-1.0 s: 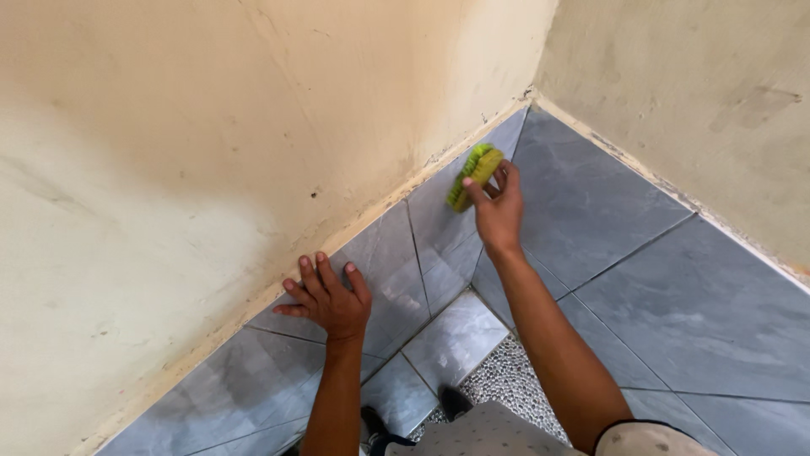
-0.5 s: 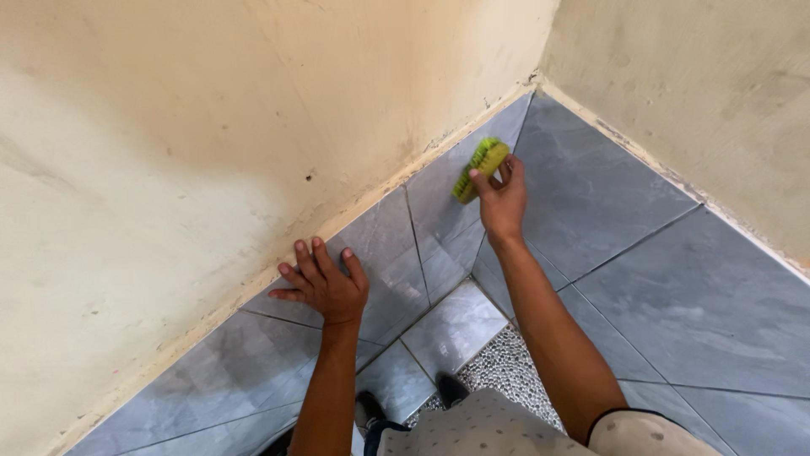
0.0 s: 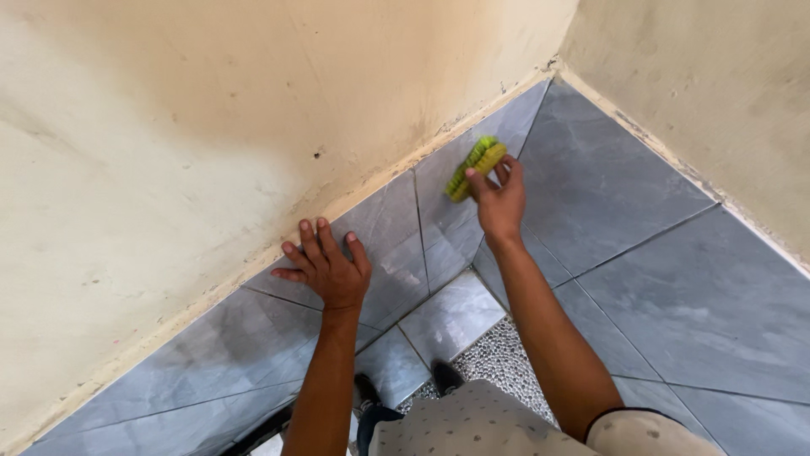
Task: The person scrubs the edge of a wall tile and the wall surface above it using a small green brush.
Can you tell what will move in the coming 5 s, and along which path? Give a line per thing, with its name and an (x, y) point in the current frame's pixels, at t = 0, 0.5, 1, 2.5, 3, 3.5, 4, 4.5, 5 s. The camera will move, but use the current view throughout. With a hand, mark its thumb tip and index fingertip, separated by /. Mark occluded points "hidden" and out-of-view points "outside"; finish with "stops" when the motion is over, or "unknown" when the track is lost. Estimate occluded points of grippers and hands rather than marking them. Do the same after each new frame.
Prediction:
small green scrub brush: (476, 168) (488, 171) (500, 159) (450, 202) (427, 208) (410, 211) (398, 216) (367, 240) (331, 260)
left hand: (347, 235)/(319, 220) (348, 233)/(318, 218) (349, 231)/(319, 219) (348, 241)/(319, 222) (218, 329)/(159, 326) (177, 349)/(130, 338) (182, 350)/(132, 344) stops
right hand: (473, 176)/(498, 157) (486, 173)/(505, 161) (498, 163)/(513, 151) (447, 207)/(462, 200) (420, 215)/(445, 203) (400, 215)/(431, 202) (385, 214)/(420, 199) (350, 238)/(391, 222) (313, 267)/(360, 244)

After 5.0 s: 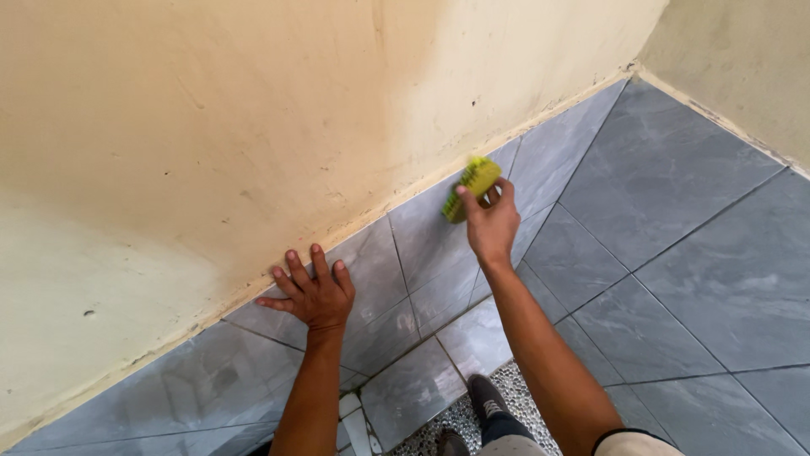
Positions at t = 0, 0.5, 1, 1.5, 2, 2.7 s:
small green scrub brush: (471, 189) (451, 205) (462, 210) (459, 226) (462, 230) (435, 279)
right hand: (462, 189)/(491, 181) (441, 211)/(467, 203) (456, 210)/(480, 204) (455, 225)/(469, 226) (461, 226)/(473, 226) (435, 270)/(443, 275)

